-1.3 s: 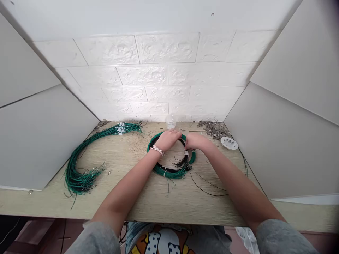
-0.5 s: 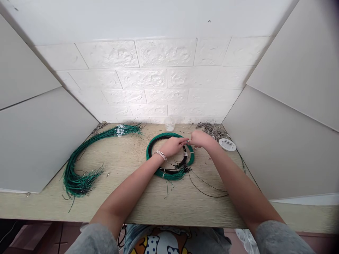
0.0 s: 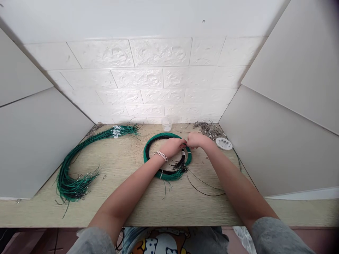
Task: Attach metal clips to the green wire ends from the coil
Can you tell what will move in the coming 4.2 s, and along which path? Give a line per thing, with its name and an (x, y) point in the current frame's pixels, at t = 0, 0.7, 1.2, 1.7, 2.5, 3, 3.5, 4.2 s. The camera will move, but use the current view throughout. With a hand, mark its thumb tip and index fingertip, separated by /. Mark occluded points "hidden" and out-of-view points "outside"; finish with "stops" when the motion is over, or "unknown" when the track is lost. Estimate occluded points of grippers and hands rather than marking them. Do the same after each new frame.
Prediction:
thin green wire strand: hidden hidden hidden hidden (180, 136) (190, 140) (186, 138) (190, 139)
left hand: (185, 145)/(185, 147) (185, 148)/(183, 147) (184, 148)/(183, 148) (183, 147)/(181, 147) (174, 131)/(173, 132) (187, 135)/(187, 135) (178, 138)/(176, 121) (157, 141)/(157, 142)
right hand: (190, 148)/(191, 149) (192, 152)/(193, 152) (190, 153)/(194, 152) (188, 153)/(194, 152) (188, 155)/(193, 153) (170, 136)/(166, 132) (172, 128)/(175, 137) (181, 124)/(185, 133)

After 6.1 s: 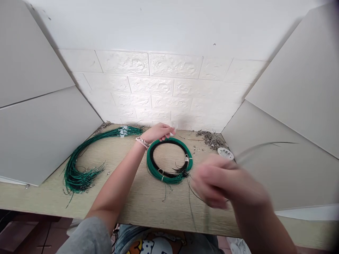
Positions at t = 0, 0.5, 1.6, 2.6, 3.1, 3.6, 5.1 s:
thin green wire strand: (238, 155) (182, 214) (167, 215) (156, 206) (153, 204) (154, 204) (156, 204)
left hand: (175, 130)/(175, 136) (188, 146)/(188, 148) (183, 147)/(179, 152) (171, 144)/(169, 148) (169, 144)/(169, 148) (171, 144)/(171, 148) (174, 143)/(172, 146)
right hand: (194, 167)/(220, 200) (157, 172)/(175, 179) (188, 148)/(198, 159) (167, 129)/(175, 131) unknown

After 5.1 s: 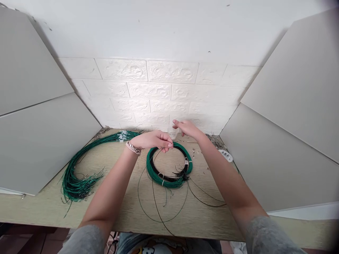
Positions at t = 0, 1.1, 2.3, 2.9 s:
left hand: (173, 147)/(172, 150) (174, 163)/(170, 163) (183, 144)/(180, 149) (182, 146)/(179, 150)
right hand: (173, 121)/(173, 130) (173, 147)/(171, 148) (183, 138)/(182, 140) (185, 138)/(183, 141)

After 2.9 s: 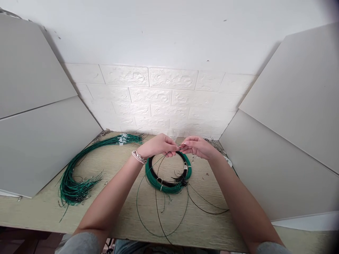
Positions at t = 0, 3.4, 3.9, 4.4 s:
thin green wire strand: (158, 214) (156, 216) (164, 220) (164, 220)
small metal clip: hidden (192, 145) (177, 155) (177, 157)
left hand: (181, 150)/(178, 154) (172, 153)/(174, 156) (179, 155)/(179, 162) (179, 157)/(174, 167)
right hand: (184, 143)/(182, 145) (195, 139)/(192, 140) (181, 153)/(177, 155) (179, 156)/(175, 157)

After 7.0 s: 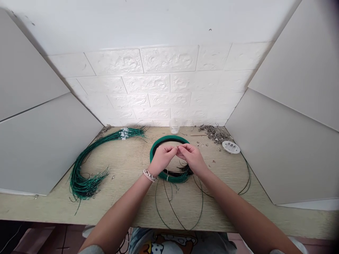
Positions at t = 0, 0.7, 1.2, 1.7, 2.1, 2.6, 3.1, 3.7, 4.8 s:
thin green wire strand: (173, 210) (173, 210) (169, 211) (169, 211) (169, 212) (169, 213) (169, 213) (168, 213) (182, 213)
left hand: (178, 149)/(171, 158) (178, 148)/(177, 158) (178, 151)/(178, 159) (178, 152)/(181, 157) (178, 150)/(181, 157) (178, 150)/(181, 156) (178, 151)/(179, 157) (176, 150)/(175, 159) (174, 144)/(172, 151)

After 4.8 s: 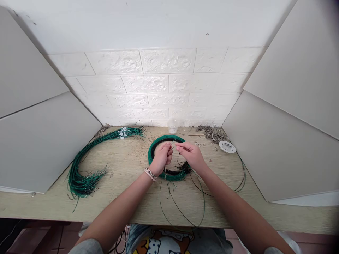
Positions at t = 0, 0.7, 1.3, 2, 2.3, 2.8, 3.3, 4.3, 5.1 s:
thin green wire strand: (179, 210) (196, 208) (200, 209) (184, 209) (180, 210) (181, 210) (182, 210) (180, 211) (183, 212)
left hand: (172, 143)/(170, 150) (177, 146)/(178, 150) (181, 150)/(181, 152) (175, 148)/(174, 147) stops
right hand: (177, 148)/(174, 145) (179, 145)/(177, 146) (179, 145)/(178, 147) (181, 147)/(180, 151) (179, 150)/(180, 155) stops

